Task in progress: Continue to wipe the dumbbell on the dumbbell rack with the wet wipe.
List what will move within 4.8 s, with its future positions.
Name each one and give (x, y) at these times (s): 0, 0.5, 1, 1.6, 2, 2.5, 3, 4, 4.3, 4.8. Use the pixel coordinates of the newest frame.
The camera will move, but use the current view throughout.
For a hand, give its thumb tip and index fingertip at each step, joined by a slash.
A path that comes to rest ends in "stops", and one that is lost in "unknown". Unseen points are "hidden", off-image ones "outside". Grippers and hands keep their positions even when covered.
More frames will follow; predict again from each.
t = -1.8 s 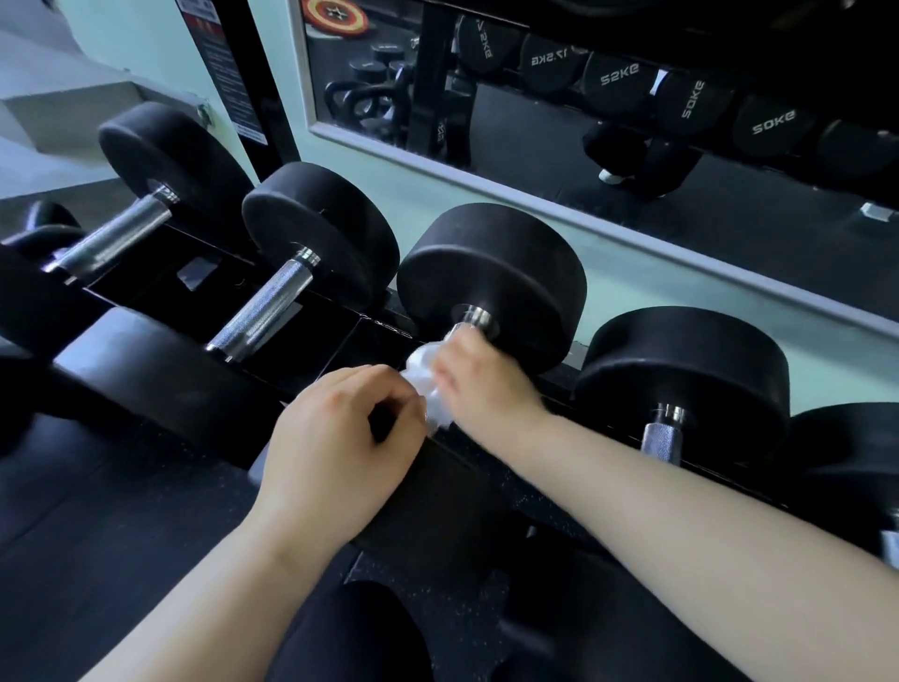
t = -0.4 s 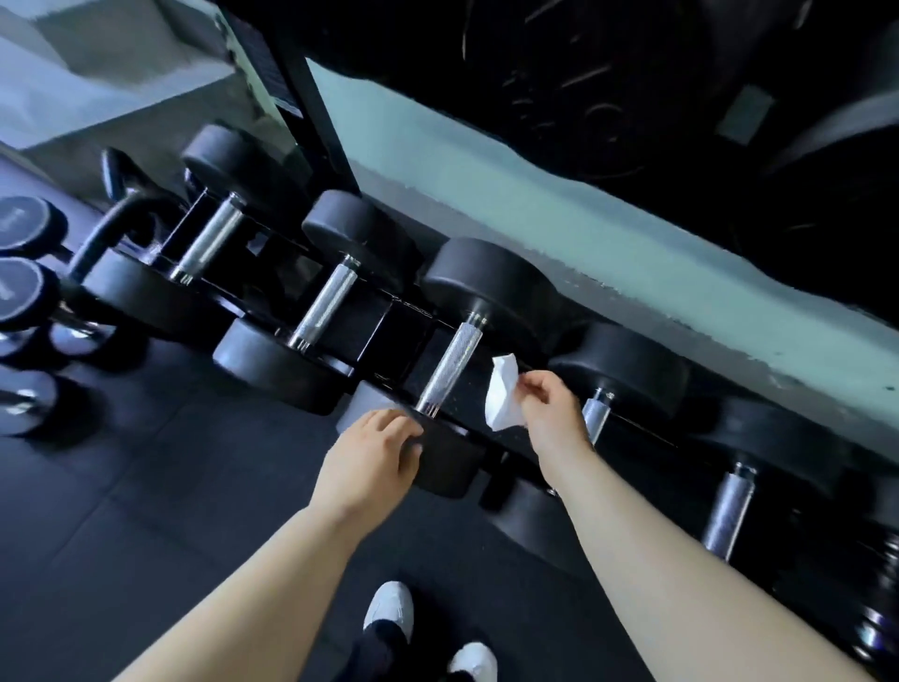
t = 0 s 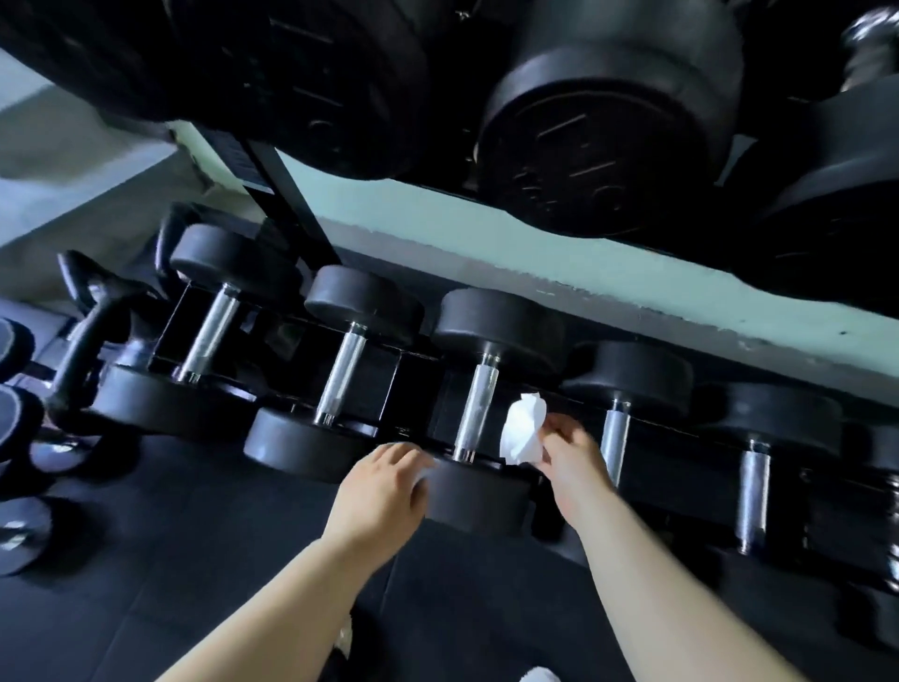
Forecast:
white wet wipe: (523, 429) (475, 395) (476, 406) (475, 437) (472, 429) (457, 407) (449, 432) (459, 400) stops
left hand: (422, 482)/(431, 482) (461, 461)/(459, 463) (456, 468)/(458, 463) (451, 469)/(461, 446) (449, 468)/(458, 450) (445, 459)/(453, 449) (455, 425)/(454, 419) (475, 397)/(468, 394) (478, 400)/(472, 400) (459, 383)/(456, 376)
right hand: (533, 426)/(526, 420) (480, 389)/(484, 389) (476, 401)/(484, 405) (471, 433)/(476, 435) (471, 416)/(474, 424) (458, 398)/(457, 403) (452, 407)/(442, 415) (492, 432)/(479, 441) stops

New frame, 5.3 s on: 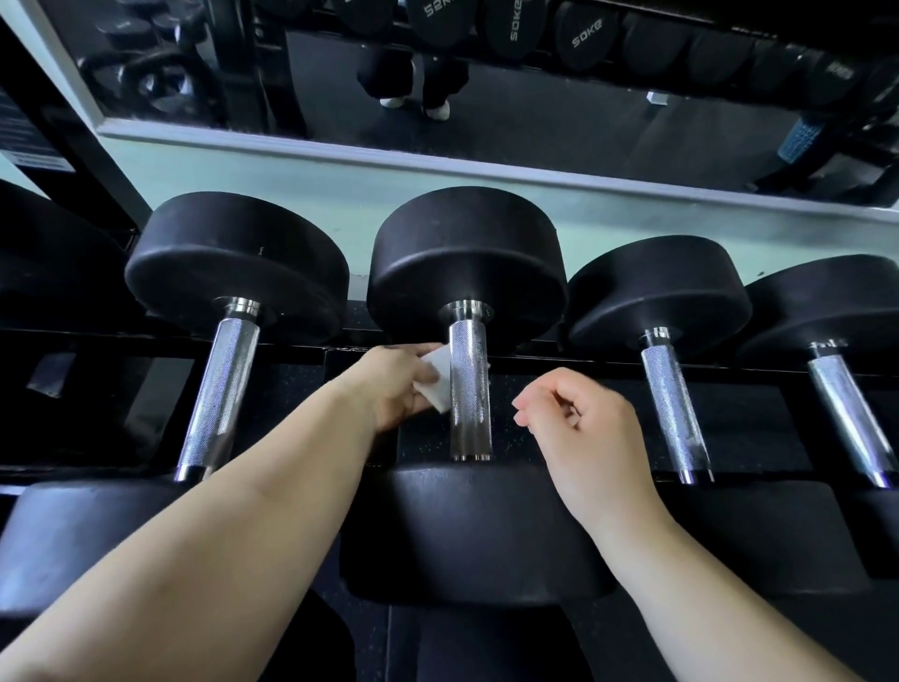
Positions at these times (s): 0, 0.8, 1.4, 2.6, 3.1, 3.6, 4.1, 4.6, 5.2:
white wet wipe: (437, 378) (435, 389) (351, 374) (204, 327) (202, 333) (170, 395) (242, 361) (231, 384) (215, 402)
left hand: (435, 387)/(469, 359) (422, 395)/(457, 374) (335, 355)/(340, 296) (95, 452)/(109, 423) (92, 449)/(113, 424) (104, 444)/(118, 480) (97, 460)/(121, 478) (87, 462)/(101, 448) (90, 461)/(106, 441)
right hand: (525, 395)/(513, 416) (532, 399)/(524, 419) (391, 354)/(400, 285) (208, 330)/(212, 329) (212, 340)/(209, 344) (185, 403)/(199, 403) (252, 379)/(243, 376) (247, 403)/(230, 401) (252, 407)/(226, 407)

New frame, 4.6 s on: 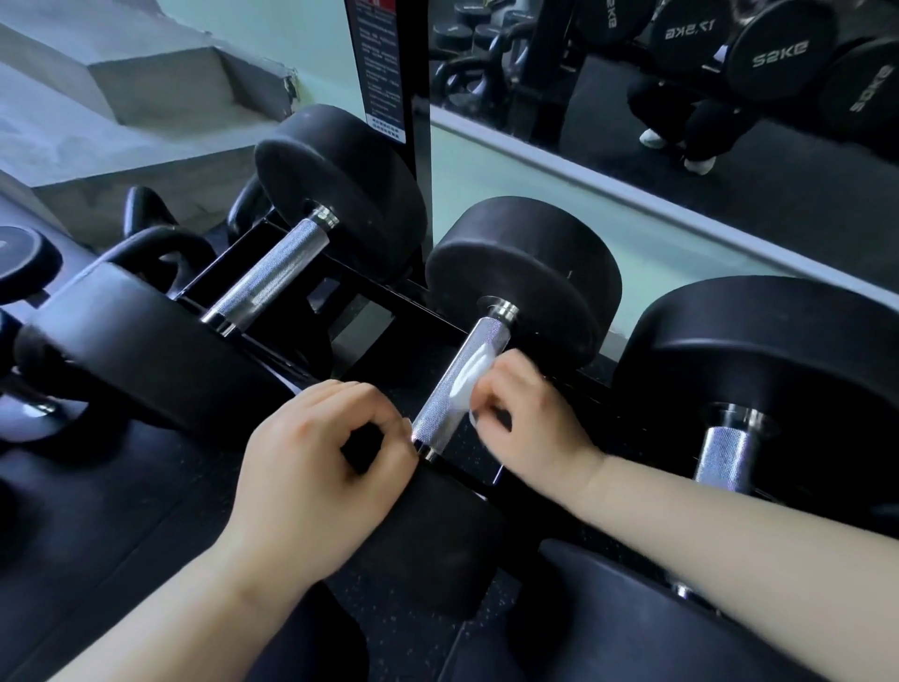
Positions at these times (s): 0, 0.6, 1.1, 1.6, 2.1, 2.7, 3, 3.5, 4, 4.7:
white wet wipe: (475, 384) (460, 397) (481, 407) (392, 374) (422, 340) (460, 336) (430, 386) (430, 373) (457, 330) (458, 335)
left hand: (400, 425)/(406, 414) (402, 426)/(409, 409) (408, 411)/(435, 379) (376, 339)/(372, 361) (416, 314)/(391, 325) (474, 332)/(474, 327) (440, 397)/(437, 385) (440, 370)/(446, 362) (466, 326)/(468, 321) (471, 313)/(474, 317)
right hand: (479, 408)/(468, 400) (486, 416)/(467, 406) (477, 395)/(478, 401) (463, 373)/(452, 382) (470, 470)/(441, 487) (474, 478)/(437, 477) (478, 481)/(438, 477) (479, 480)/(445, 471) stops

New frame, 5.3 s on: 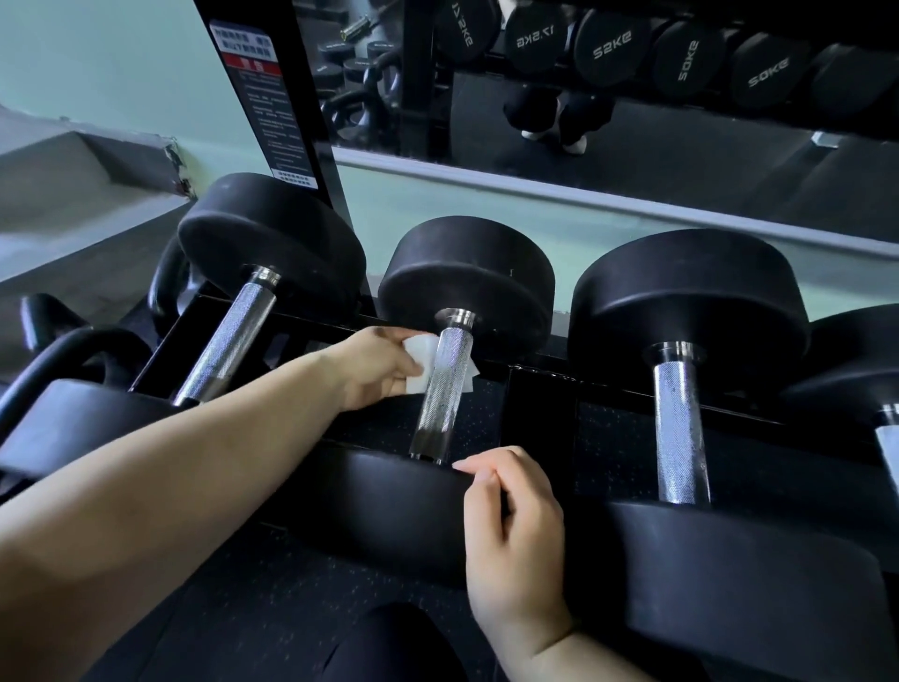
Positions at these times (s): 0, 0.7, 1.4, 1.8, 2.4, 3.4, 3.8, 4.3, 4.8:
white wet wipe: (433, 363) (435, 392) (347, 321) hidden hidden (188, 370) (188, 371) (207, 312) (232, 292)
left hand: (418, 384)/(446, 354) (411, 405)/(447, 390) (319, 335)/(344, 286) unknown
right hand: (488, 469)/(454, 471) (485, 472)/(452, 467) (478, 455)/(448, 438) unknown

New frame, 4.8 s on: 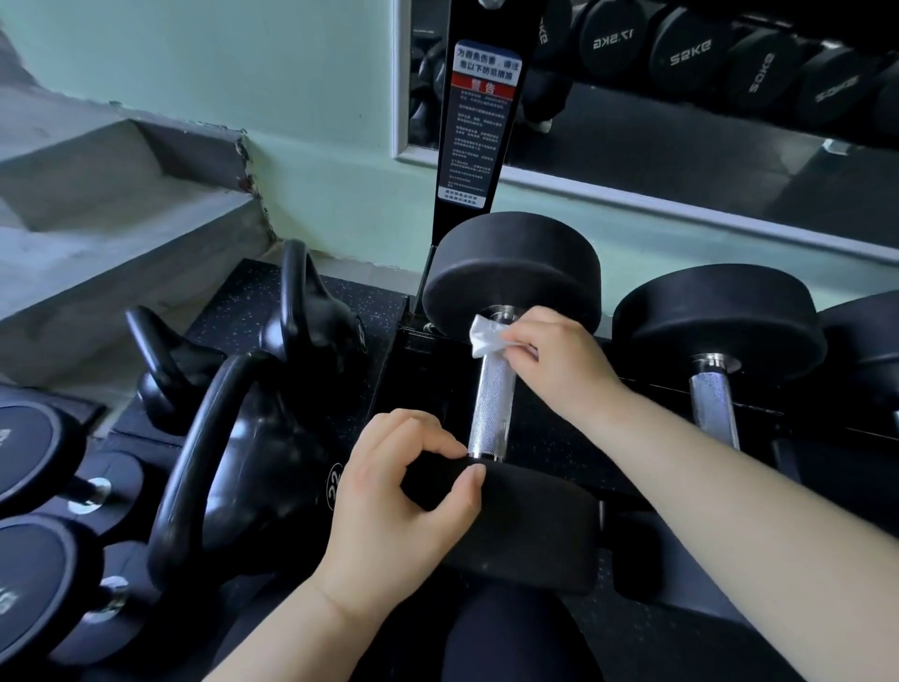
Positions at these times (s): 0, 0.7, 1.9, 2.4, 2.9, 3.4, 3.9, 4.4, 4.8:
white wet wipe: (490, 336) (527, 402) (528, 349) (519, 409) (429, 357) (496, 372) (511, 358) (515, 339) (519, 358)
left hand: (479, 463)/(469, 449) (475, 463)/(470, 445) (480, 465)/(473, 446) (482, 385)/(469, 334) (432, 358)/(416, 353) (486, 389)/(476, 388) (502, 385)/(507, 379) (507, 356)/(510, 345) (512, 376)/(516, 369)
right hand: (506, 342)/(492, 341) (515, 411)/(532, 410) (525, 337)/(534, 353) (515, 397)/(515, 385) (547, 381)/(537, 392) (546, 400)/(531, 408) stops

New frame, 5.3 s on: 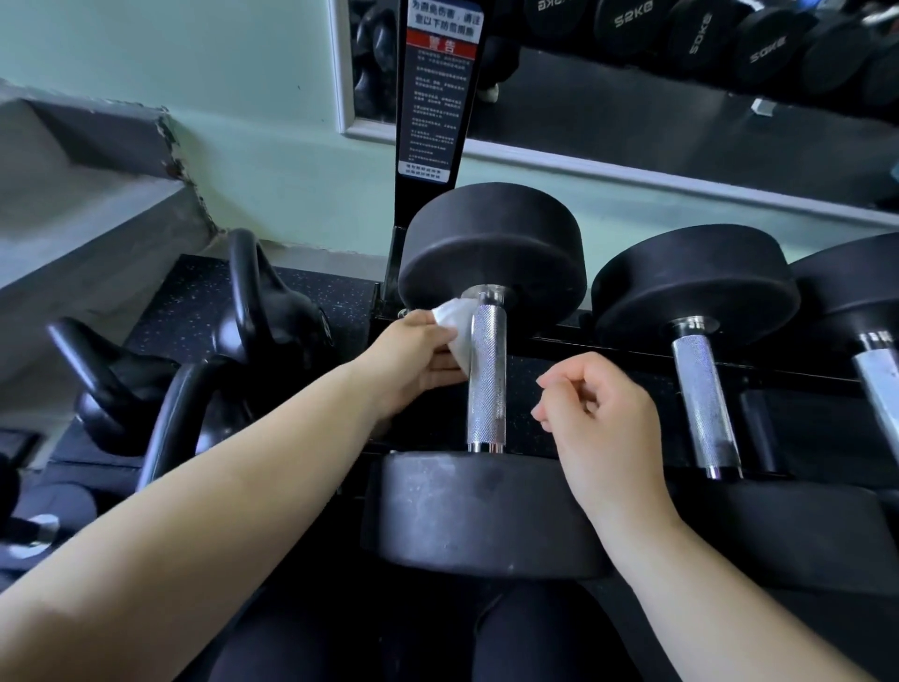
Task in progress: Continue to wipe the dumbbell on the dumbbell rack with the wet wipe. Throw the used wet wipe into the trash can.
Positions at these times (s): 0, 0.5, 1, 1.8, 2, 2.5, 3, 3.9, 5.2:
white wet wipe: (455, 329) (475, 337) (476, 382) (420, 297) (443, 287) hidden hidden hidden hidden
left hand: (454, 329)/(461, 325) (466, 342)/(480, 335) (480, 368)/(490, 382) (397, 286)/(429, 266) (394, 231)/(451, 239) unknown
right hand: (548, 383)/(536, 395) (547, 384)/(535, 396) (547, 382)/(538, 395) (576, 362)/(536, 393) (542, 282)/(493, 351) unknown

